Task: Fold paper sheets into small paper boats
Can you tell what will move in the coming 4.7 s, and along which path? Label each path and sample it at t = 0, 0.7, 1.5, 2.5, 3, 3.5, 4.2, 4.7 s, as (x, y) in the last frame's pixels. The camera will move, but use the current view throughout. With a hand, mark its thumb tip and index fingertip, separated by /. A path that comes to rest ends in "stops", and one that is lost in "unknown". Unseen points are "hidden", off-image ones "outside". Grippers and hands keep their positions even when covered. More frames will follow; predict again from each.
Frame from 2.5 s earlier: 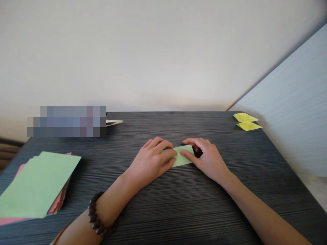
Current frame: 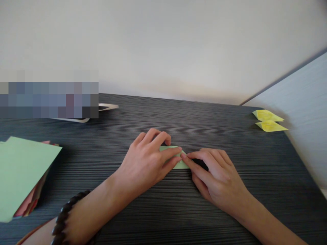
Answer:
folded light green paper: (177, 159) (176, 159) (178, 154) (186, 148) (183, 144) stops
left hand: (178, 157)/(181, 151) (180, 157)/(179, 149) (178, 156)/(177, 147) (178, 159)/(182, 149) (180, 161)/(180, 155) (174, 158)/(178, 156) (177, 166)/(189, 157) (178, 164)/(186, 155)
right hand: (195, 169)/(183, 158) (196, 167)/(186, 158) (204, 171)/(195, 163) (193, 170)/(190, 151) (198, 155)/(196, 156) (197, 155)/(195, 155) (202, 150)/(200, 151) (202, 154)/(201, 154)

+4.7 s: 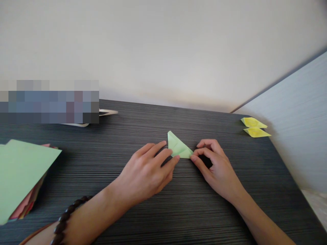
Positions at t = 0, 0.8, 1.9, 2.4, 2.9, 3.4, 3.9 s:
left hand: (172, 167)/(180, 159) (172, 168)/(179, 159) (173, 168)/(182, 159) (174, 168)/(181, 159) (175, 170)/(177, 161) (175, 167)/(178, 161) (174, 170)/(175, 164)

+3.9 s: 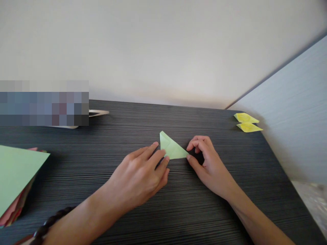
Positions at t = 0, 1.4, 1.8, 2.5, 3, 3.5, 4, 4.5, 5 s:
folded light green paper: (171, 148) (172, 153) (171, 156) (170, 163) (170, 162) (169, 163) stops
left hand: (167, 168)/(168, 162) (163, 155)/(167, 145) (163, 155)/(167, 147) (166, 160)/(168, 155) (160, 158)/(167, 158) (154, 163)/(165, 162) (158, 169)/(163, 165) (159, 169)/(165, 163) (160, 169)/(166, 164)
right hand: (191, 156)/(189, 151) (183, 156)/(181, 147) (184, 156)/(181, 152) (182, 158)/(179, 158) (185, 159)/(176, 155) (188, 162)/(175, 159) (189, 172)/(177, 161) (186, 164)/(181, 155) (185, 171)/(179, 162)

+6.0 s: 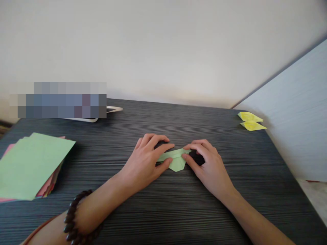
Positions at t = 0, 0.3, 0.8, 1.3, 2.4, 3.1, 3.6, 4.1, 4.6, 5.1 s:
folded light green paper: (176, 159) (175, 160) (174, 159) (175, 150) stops
left hand: (168, 157)/(174, 147) (168, 157)/(174, 153) (169, 157)/(173, 150) (166, 155)/(172, 156) (164, 159)/(165, 159) (164, 152)/(159, 153) (163, 151)/(159, 150) (156, 151)/(171, 155) (154, 153)/(174, 158) (153, 154)/(173, 158)
right hand: (185, 154)/(184, 149) (185, 157)/(182, 149) (185, 160)/(183, 154) (191, 156)/(184, 155) (190, 159)/(189, 159) (190, 157)/(190, 159) (192, 157)/(192, 156) (193, 158)/(184, 154) (193, 161)/(178, 159) (196, 161)/(182, 159)

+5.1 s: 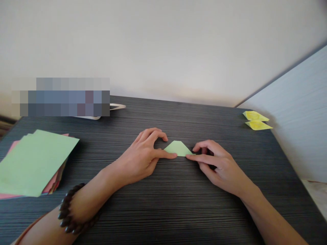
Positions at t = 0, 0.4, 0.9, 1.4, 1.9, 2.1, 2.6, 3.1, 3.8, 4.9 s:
folded light green paper: (177, 149) (178, 144) (177, 145) (176, 145) (172, 155) (173, 153) (174, 154) (175, 162) (174, 160) (174, 165)
left hand: (157, 153)/(178, 157) (165, 159)/(179, 155) (165, 158)/(176, 158) (156, 161)/(170, 163) (174, 162)/(177, 144) (172, 157)/(175, 153) (172, 156)/(172, 155) (177, 167)/(181, 164) (177, 164)/(182, 163) (178, 168)/(189, 166)
right hand: (200, 160)/(186, 158) (192, 163)/(179, 153) (200, 157)/(186, 151) (198, 155)/(188, 149) (187, 156)/(183, 152) (188, 157)/(187, 154) (192, 161)/(191, 160) (191, 164)/(195, 159) (193, 162)/(192, 158) (196, 168)/(194, 166)

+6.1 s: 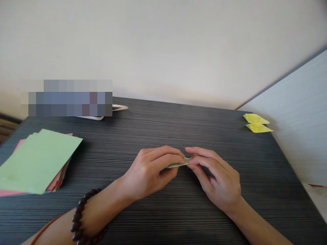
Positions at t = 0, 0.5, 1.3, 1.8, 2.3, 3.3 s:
left hand: (175, 165)/(186, 165) (180, 166)/(186, 164) (181, 169)/(187, 168) (183, 168)/(184, 162) (183, 169)/(185, 165) (180, 166)/(185, 164)
right hand: (191, 165)/(189, 165) (190, 163)/(193, 157) (191, 168)/(189, 167) (189, 170)/(187, 168) (190, 168)/(187, 168) (195, 165)/(193, 165)

